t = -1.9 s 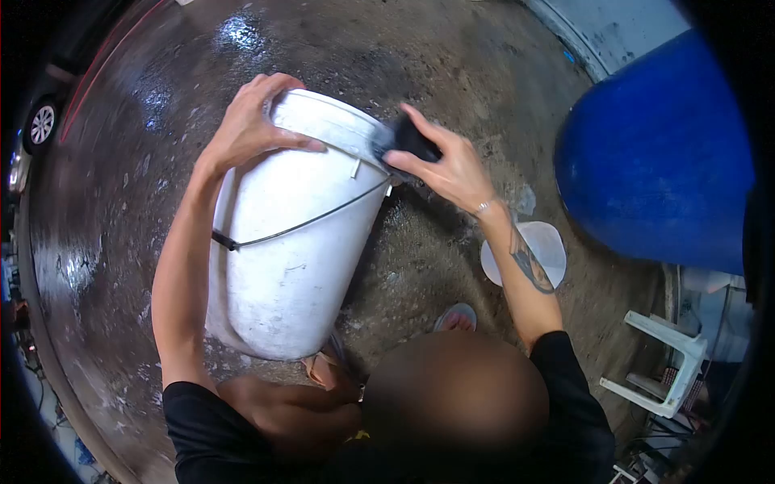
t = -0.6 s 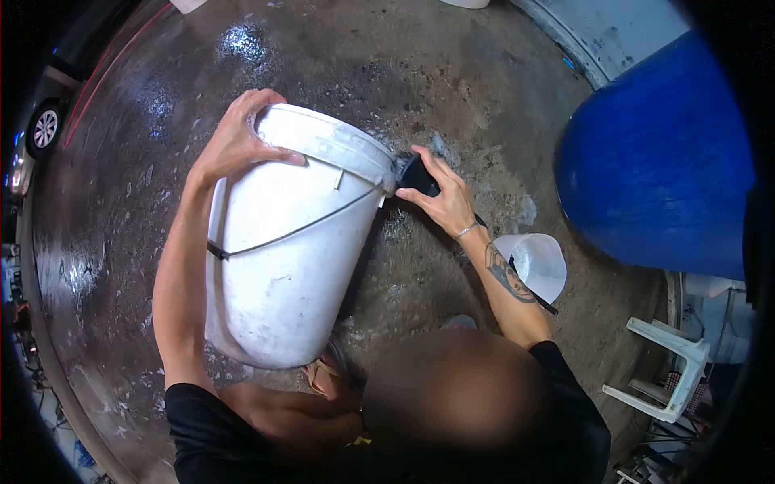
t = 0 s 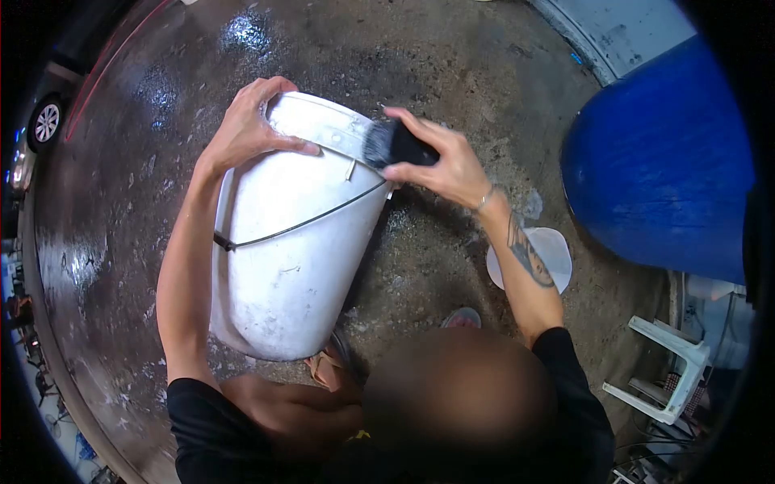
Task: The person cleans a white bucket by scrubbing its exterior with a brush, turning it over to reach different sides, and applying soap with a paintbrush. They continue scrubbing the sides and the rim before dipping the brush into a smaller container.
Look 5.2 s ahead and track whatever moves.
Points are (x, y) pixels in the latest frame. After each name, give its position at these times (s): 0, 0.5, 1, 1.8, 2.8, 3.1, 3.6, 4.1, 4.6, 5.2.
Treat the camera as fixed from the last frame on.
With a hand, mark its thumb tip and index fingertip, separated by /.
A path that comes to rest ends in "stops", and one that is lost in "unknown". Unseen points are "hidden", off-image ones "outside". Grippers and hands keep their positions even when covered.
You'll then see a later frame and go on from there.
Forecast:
large white bucket: (294, 225) (301, 226) (292, 230) (276, 224) (327, 244) (328, 244) (336, 250) (340, 254) (318, 242) (309, 229)
black scrub brush: (404, 146) (430, 171) (329, 127) (556, 269) (564, 256) (449, 181) (480, 194) (469, 201) (452, 200) (439, 185)
left hand: (303, 154)/(290, 93) (309, 151)/(295, 91) (296, 147)/(287, 89) (319, 181)/(331, 105) (347, 171)/(354, 101) (357, 176)/(356, 98) (373, 183)/(362, 108) (380, 188)/(366, 112) (331, 162)/(321, 92) (300, 139)/(291, 76)
right hand: (386, 173)/(396, 105) (411, 190)/(416, 136) (309, 159)/(325, 84) (547, 275)/(564, 259) (556, 264)/(572, 230) (426, 204)/(450, 135) (459, 207)/(481, 152) (450, 219)/(471, 155) (438, 217)/(455, 167) (426, 189)/(440, 157)

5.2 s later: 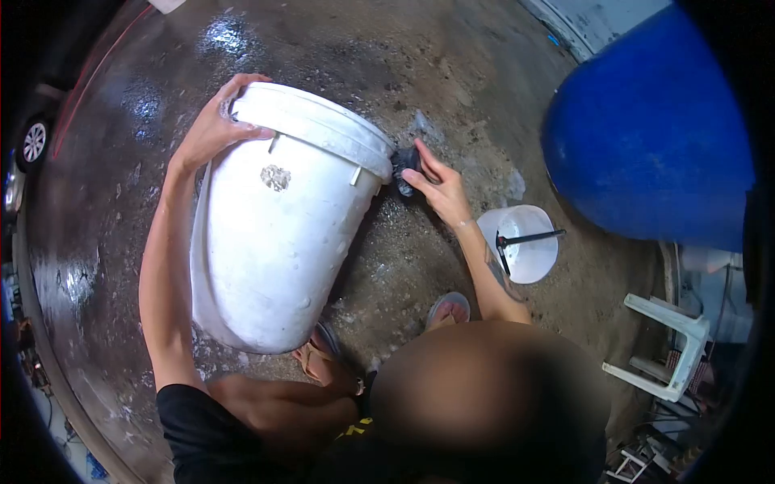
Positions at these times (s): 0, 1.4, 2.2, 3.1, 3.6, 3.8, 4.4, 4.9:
large white bucket: (283, 218) (292, 234) (304, 117) (297, 149) (293, 121) (295, 123) (292, 131) (289, 135)
black scrub brush: (412, 167) (520, 254) (519, 237) (541, 190) (262, 264) (266, 307) (229, 165) (303, 108)
left hand: (268, 132)/(258, 73) (312, 147)/(293, 78) (213, 121)/(180, 136) (218, 117)/(179, 118) (214, 81)/(189, 90) (212, 78)/(188, 86) (209, 93)/(183, 98) (207, 104)/(182, 105)
right hand: (399, 172)/(412, 140) (519, 267)/(523, 238) (517, 245)/(518, 234) (532, 211)/(541, 144) (219, 273)/(300, 232) (232, 325)/(302, 284) (231, 182)/(243, 130) (288, 128)/(323, 81)

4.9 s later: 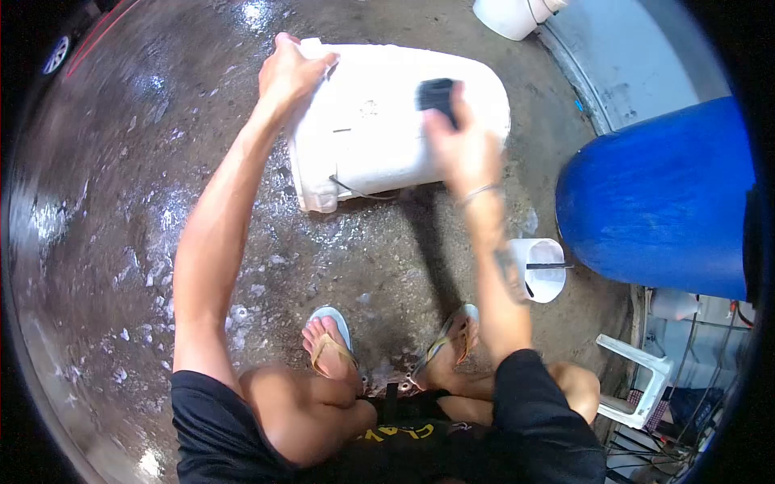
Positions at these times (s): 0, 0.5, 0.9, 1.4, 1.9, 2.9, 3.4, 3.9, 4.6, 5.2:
large white bucket: (396, 121) (389, 121) (374, 115) (371, 114) (369, 117) (389, 128) (394, 126) (393, 123) (390, 114) (392, 110)
black scrub brush: (440, 104) (494, 84) (421, 60) (366, 44) (342, 61) (398, 94) (390, 159) (488, 133) (350, 160) (496, 140)
left hand: (331, 56)/(290, 44) (326, 55)/(284, 44) (319, 52)/(283, 51) (306, 51)/(282, 54) (297, 59)/(283, 65) (280, 82)/(281, 77) (281, 73)/(283, 72) (284, 60)/(282, 60) (287, 45)/(282, 46) (290, 37)/(288, 37)
right hand: (426, 115)/(460, 90) (479, 86)/(502, 80) (412, 74)/(426, 43) (363, 67)/(372, 35) (338, 80)/(332, 36) (397, 116)/(399, 76) (395, 177)/(415, 129) (478, 139)/(508, 118) (357, 175)/(390, 130) (480, 141)/(515, 132)

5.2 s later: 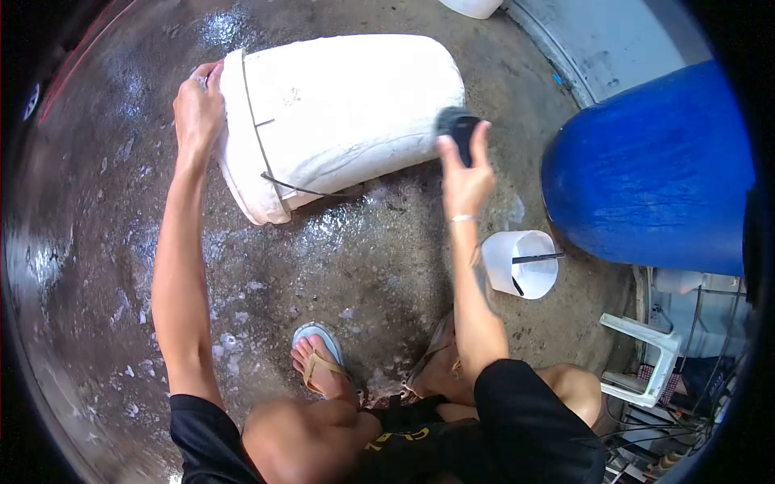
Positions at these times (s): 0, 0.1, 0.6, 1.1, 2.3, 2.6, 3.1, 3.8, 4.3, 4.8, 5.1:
large white bucket: (339, 119) (339, 117) (345, 122) (347, 142) (332, 167) (330, 160) (345, 159) (363, 143) (350, 150) (355, 157) (354, 164)
black scrub brush: (460, 133) (456, 128) (408, 120) (431, 112) (328, 79) (291, 128) (437, 87) (387, 187) (455, 98) (455, 85) (465, 64)
left hand: (216, 65)/(218, 62) (217, 61)/(217, 60) (224, 83)/(223, 77) (261, 163)/(249, 140) (337, 259)/(289, 242) (343, 244)/(279, 234) (344, 249)/(292, 252) (344, 231)/(297, 232) (334, 242)/(289, 244) (363, 258)/(322, 263) (367, 267)/(329, 273)
right hand: (442, 138)/(482, 121) (437, 131)/(476, 115) (398, 141)/(425, 102) (419, 127)/(444, 86) (322, 106)/(333, 64) (302, 143)/(287, 97) (432, 104)/(444, 72) (397, 203)/(403, 148) (452, 118)/(469, 87) (451, 102)/(461, 73) (455, 75)/(464, 61)

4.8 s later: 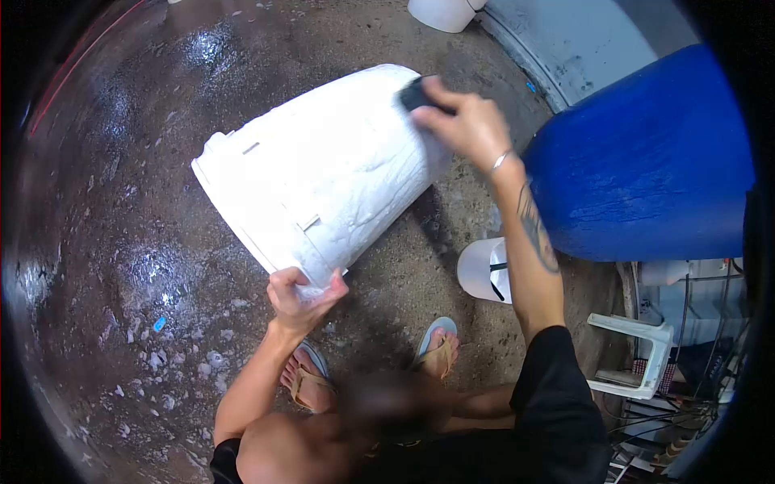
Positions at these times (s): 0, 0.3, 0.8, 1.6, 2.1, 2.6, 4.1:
large white bucket: (327, 172) (327, 178) (316, 183) (328, 192) (312, 201) (311, 202) (310, 166)
black scrub brush: (423, 98) (433, 77) (323, 132) (385, 85) (281, 138) (291, 100) (359, 103)
left hand: (340, 269)/(299, 274) (344, 278)/(306, 284) (333, 282)/(296, 289) (342, 301)/(320, 300) (338, 301)/(310, 302) (339, 306)/(314, 298) (280, 232)/(238, 217)
right hand: (418, 115)/(428, 86) (423, 88)/(432, 74) (329, 152)/(323, 111) (382, 102)/(390, 74) (284, 158)/(278, 114) (276, 124)/(294, 89) (362, 124)/(368, 94)

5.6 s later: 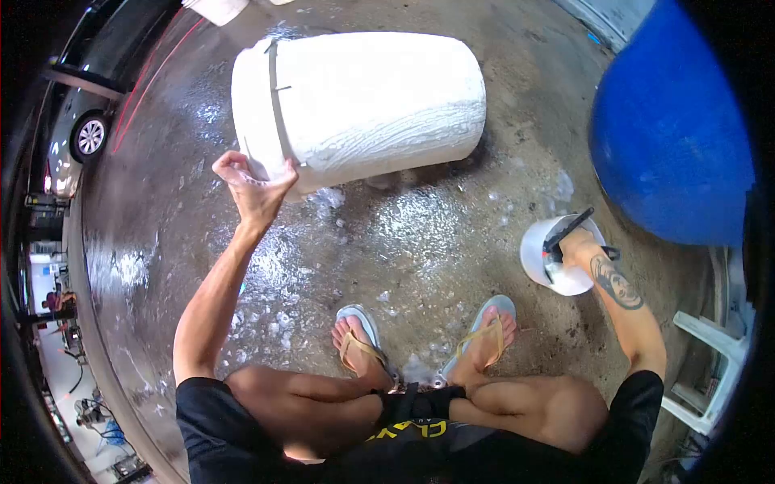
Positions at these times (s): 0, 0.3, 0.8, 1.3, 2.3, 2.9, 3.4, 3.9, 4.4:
large white bucket: (358, 106) (334, 131) (337, 156) (335, 155) (331, 144) (333, 146) (328, 140) (326, 138) (335, 147)
black scrub brush: (559, 246) (568, 246) (605, 220) (396, 84) (322, 132) (403, 98) (278, 172) (279, 189) (270, 162)
left hand: (289, 160)/(238, 150) (293, 204)/(244, 191) (257, 131)/(223, 130) (249, 129)/(246, 136) (256, 132)/(245, 132) (261, 128)/(262, 129) (253, 121)/(261, 123) (253, 116)/(260, 122) (256, 131)/(251, 131)
right hand: (562, 267)/(560, 244) (567, 257)/(569, 246) (605, 238)/(610, 197) (382, 100)/(394, 46) (321, 148)/(315, 102) (393, 104)/(399, 64) (285, 188)/(266, 157) (281, 210)/(263, 172) (280, 178)/(276, 142)

